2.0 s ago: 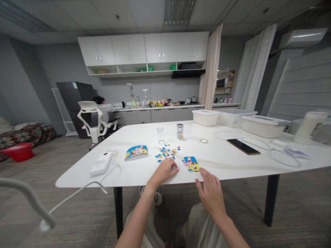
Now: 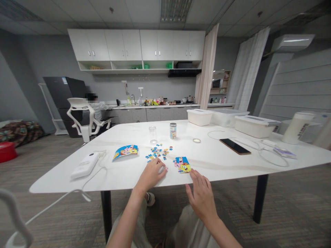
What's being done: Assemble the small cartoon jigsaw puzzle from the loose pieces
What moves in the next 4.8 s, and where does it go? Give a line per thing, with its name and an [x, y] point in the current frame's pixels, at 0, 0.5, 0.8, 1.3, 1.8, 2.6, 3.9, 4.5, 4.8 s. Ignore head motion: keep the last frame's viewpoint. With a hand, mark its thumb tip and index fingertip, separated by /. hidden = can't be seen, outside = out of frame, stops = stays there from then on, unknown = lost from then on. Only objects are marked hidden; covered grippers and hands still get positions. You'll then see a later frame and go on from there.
small multicolored jigsaw piece: hidden hidden hidden hidden [157, 148] [173, 167] [174, 164] [177, 167] [178, 167]
left hand: [166, 169]/[166, 168] [165, 169]/[168, 168] [157, 159]/[159, 156] [158, 150]/[158, 151] [156, 151]/[157, 151] [174, 167]/[174, 168] [177, 168]/[177, 166] [179, 172]/[180, 172] [179, 172]/[180, 172]
right hand: [188, 184]/[189, 172] [188, 184]/[188, 172] [188, 184]/[188, 172] [188, 184]/[188, 172] [188, 183]/[188, 172] [188, 184]/[188, 172] [187, 183]/[189, 172] [187, 183]/[189, 171] [184, 180]/[182, 169]

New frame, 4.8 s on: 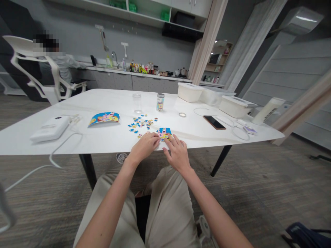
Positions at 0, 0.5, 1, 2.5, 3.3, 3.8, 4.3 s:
cartoon reference picture card: [105, 118] [105, 118] [105, 118] [105, 118] [106, 120] [117, 137] [119, 137]
left hand: [160, 140]/[161, 141] [160, 141]/[161, 141] [158, 140]/[160, 137] [155, 140]/[156, 138] [102, 123]/[105, 124] [126, 145]/[122, 136] [127, 147]/[121, 133]
right hand: [164, 147]/[163, 138] [163, 148]/[163, 139] [164, 148]/[164, 139] [164, 148]/[164, 140] [164, 148]/[165, 137] [165, 148]/[165, 139] [138, 154]/[135, 141]

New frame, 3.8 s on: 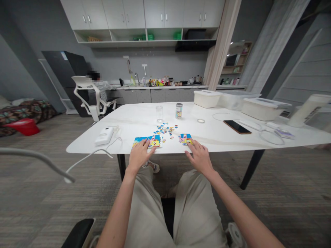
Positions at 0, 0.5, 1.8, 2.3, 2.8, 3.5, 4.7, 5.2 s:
left hand: [154, 148]/[150, 141] [155, 150]/[150, 138] [145, 160]/[149, 147] stops
right hand: [187, 151]/[187, 143] [165, 155]/[162, 145] [165, 141]/[162, 142] [166, 141]/[162, 141] [168, 141]/[164, 133] [166, 141]/[164, 138] [167, 140]/[164, 140] [169, 142]/[164, 139]

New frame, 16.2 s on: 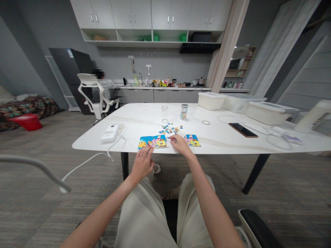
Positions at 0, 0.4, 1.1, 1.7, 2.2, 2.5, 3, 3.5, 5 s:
cartoon reference picture card: [153, 142] [153, 142] [146, 142] [142, 140] [149, 142] [146, 143] [147, 145] [144, 143] [145, 139]
left hand: [151, 159]/[154, 147] [151, 159]/[154, 147] [148, 159]/[147, 147] [145, 155]/[144, 143] [148, 158]/[150, 148] [146, 157]/[149, 148] [148, 158]/[156, 152] [147, 158]/[152, 146] [148, 159]/[150, 146]
right hand: [172, 142]/[168, 139] [172, 141]/[169, 140] [172, 141]/[169, 141] [169, 145]/[162, 141] [169, 145]/[160, 140] [168, 145]/[162, 139] [168, 145]/[162, 141] [169, 145]/[162, 141] [175, 149]/[173, 142]

